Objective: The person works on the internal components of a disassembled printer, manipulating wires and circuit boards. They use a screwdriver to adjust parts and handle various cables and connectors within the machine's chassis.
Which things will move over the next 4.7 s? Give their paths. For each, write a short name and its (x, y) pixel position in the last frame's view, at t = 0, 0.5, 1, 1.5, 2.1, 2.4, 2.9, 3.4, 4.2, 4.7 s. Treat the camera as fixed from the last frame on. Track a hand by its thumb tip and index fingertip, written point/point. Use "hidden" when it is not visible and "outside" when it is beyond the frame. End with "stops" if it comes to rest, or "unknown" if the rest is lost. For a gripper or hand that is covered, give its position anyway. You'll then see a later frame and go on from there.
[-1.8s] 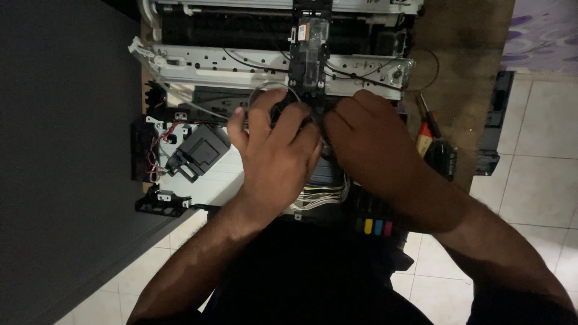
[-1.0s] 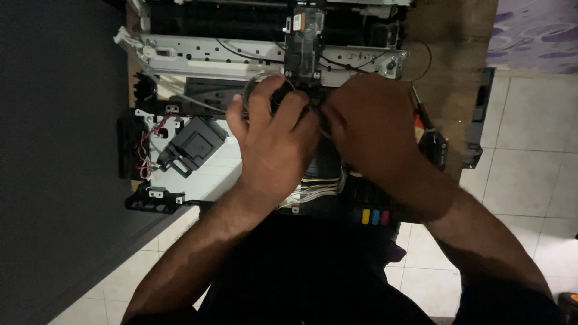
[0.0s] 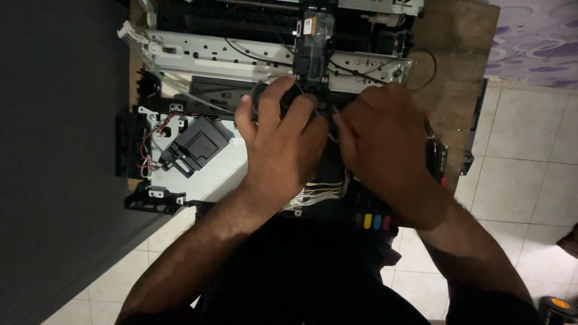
translucent grey ink tube bundle: (332, 135) (332, 135) (339, 134) (325, 119) (328, 108) (331, 108) (349, 114) (356, 122) (355, 126) (359, 128)
black ink cartridge holder with coloured tabs: (372, 205) (372, 205) (372, 205) (372, 205) (372, 205) (372, 205) (372, 205) (372, 205) (372, 205) (369, 191)
left hand: (323, 121)/(319, 130) (324, 120)/(323, 124) (324, 124)/(324, 124) (297, 132)/(308, 120) (303, 116)/(306, 117) (315, 105)/(314, 110) (329, 111)/(325, 118) (350, 117)/(350, 123) (352, 120)/(348, 132) (361, 123)/(357, 127)
right hand: (339, 115)/(354, 128) (343, 107)/(357, 119) (347, 116)/(352, 121) (341, 129)/(341, 142) (338, 110)/(350, 124) (341, 110)/(351, 125) (371, 140)/(388, 116) (389, 149)/(401, 138) (358, 246)/(397, 197) (375, 197)/(374, 188)

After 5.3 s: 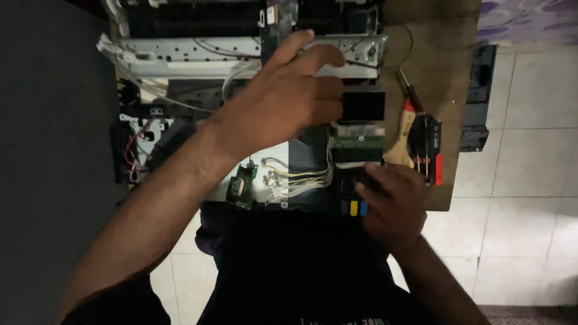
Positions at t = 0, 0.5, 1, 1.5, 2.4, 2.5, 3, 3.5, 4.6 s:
translucent grey ink tube bundle: (336, 108) (334, 105) (340, 110) (340, 105) (325, 102) (325, 101) (326, 92) (325, 92) (333, 104)
black ink cartridge holder with coloured tabs: (358, 173) (356, 170) (369, 171) (360, 168) (354, 190) (354, 190) (354, 190) (354, 190) (358, 166)
left hand: (326, 112)/(324, 116) (339, 101)/(323, 107) (324, 84)/(335, 96) (318, 94)/(327, 113) (317, 91)/(355, 74) (308, 90)/(363, 62) (304, 88)/(311, 87) (301, 88)/(312, 92) (338, 83)/(331, 94)
right hand: (367, 190)/(361, 186) (351, 204)/(359, 195) (365, 211)/(373, 210) (365, 204)/(360, 215) (334, 115)/(341, 124) (335, 113)/(340, 119) (336, 114)/(340, 126) (336, 109)/(338, 118) (367, 194)/(363, 195)

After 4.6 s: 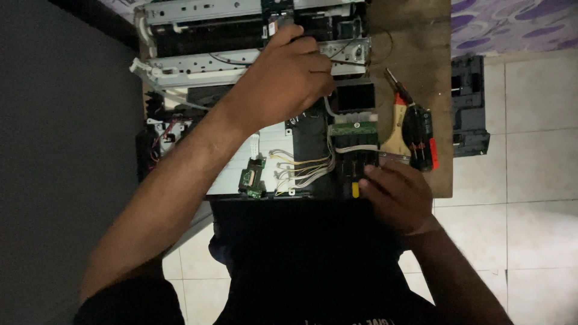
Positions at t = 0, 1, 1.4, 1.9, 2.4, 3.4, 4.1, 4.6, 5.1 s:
translucent grey ink tube bundle: (327, 102) (321, 100) (321, 101) (320, 99) (328, 95) (336, 96) (332, 93) (324, 92) (320, 92)
black ink cartridge holder with coloured tabs: (355, 157) (354, 163) (353, 164) (352, 167) (366, 164) (369, 152) (360, 153) (355, 158) (350, 161)
left hand: (329, 83)/(324, 94) (319, 104)/(324, 94) (319, 93)/(317, 99) (316, 101)/(320, 88) (311, 93)/(329, 89) (335, 78)/(337, 93) (313, 77)/(324, 91) (316, 91)/(326, 84) (313, 88)/(322, 84)
right hand: (367, 184)/(362, 184) (364, 210)/(361, 203) (364, 211)/(360, 206) (365, 215)/(361, 211) (379, 195)/(386, 185) (380, 184)/(386, 173) (375, 183)/(366, 179) (357, 191)/(359, 193) (359, 204)/(356, 200)

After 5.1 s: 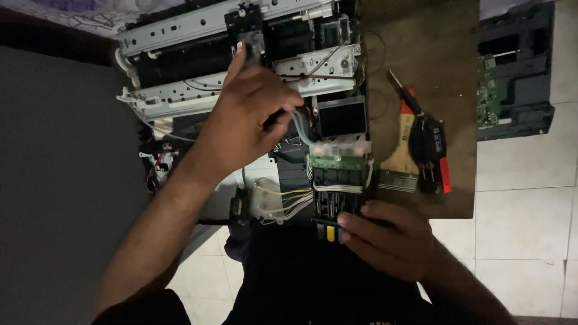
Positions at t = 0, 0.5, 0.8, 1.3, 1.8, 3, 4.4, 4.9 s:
translucent grey ink tube bundle: (297, 117) (298, 123) (304, 129) (304, 124) (309, 122) (325, 123) (313, 133) (314, 133)
black ink cartridge holder with coloured tabs: (340, 192) (341, 191) (344, 191) (344, 190) (351, 186) (356, 185) (331, 214) (331, 214)
left hand: (290, 110)/(297, 109) (294, 116)/(295, 118) (308, 112)/(301, 118) (304, 112)/(308, 116) (304, 113)/(305, 114) (311, 113)/(321, 123) (302, 122)/(307, 135) (309, 128)/(311, 128)
right hand: (350, 241)/(345, 237) (349, 239)/(346, 235) (351, 239)/(351, 236) (355, 225)/(365, 208) (370, 219)/(374, 207) (378, 209)/(371, 192) (321, 196)/(321, 147) (316, 181)/(318, 143)

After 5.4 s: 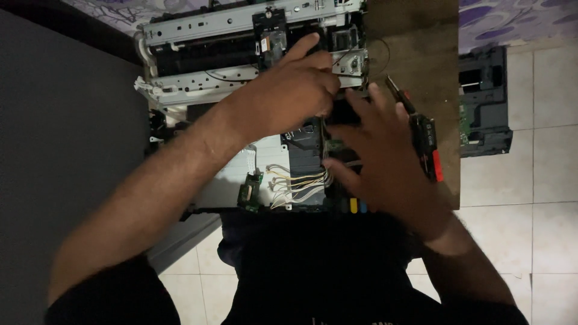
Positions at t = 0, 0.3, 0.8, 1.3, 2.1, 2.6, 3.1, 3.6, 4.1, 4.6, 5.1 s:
translucent grey ink tube bundle: (324, 117) (324, 118) (316, 108) (320, 112) (315, 104) (318, 104) (322, 106) (318, 104) (320, 100) (322, 97) (312, 97)
left hand: (308, 114)/(318, 118) (315, 112)/(313, 126) (302, 101)/(308, 99) (316, 106)/(316, 109) (297, 101)/(312, 96) (301, 94)/(307, 96) (302, 94)/(310, 88) (300, 98)/(311, 88) (301, 90)/(307, 91) (310, 91)/(310, 85) (265, 109)/(259, 109)
right hand: (327, 166)/(331, 130) (326, 160)/(323, 128) (321, 160)/(323, 123) (321, 155)/(324, 112) (319, 150)/(320, 109) (320, 148)/(320, 108) (327, 124)/(334, 102) (322, 109)/(327, 107) (328, 103)/(329, 108) (328, 104)/(327, 108) (342, 114)/(327, 99)

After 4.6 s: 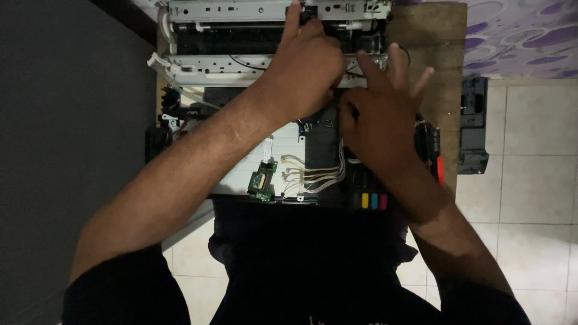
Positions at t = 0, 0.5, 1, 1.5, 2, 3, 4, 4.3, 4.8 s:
left hand: (325, 89)/(327, 83) (297, 95)/(292, 93) (233, 159)/(224, 158) (224, 192)/(234, 190) (228, 200)/(230, 200) (150, 179)/(163, 192) (167, 195)/(148, 196) (152, 197)/(132, 202) (158, 200)/(137, 197)
right hand: (345, 102)/(342, 106) (358, 112)/(345, 97) (336, 145)/(339, 116) (345, 123)/(337, 110) (347, 116)/(340, 110) (417, 139)/(406, 115) (451, 153)/(430, 120) (452, 152)/(432, 117) (446, 155)/(433, 114)

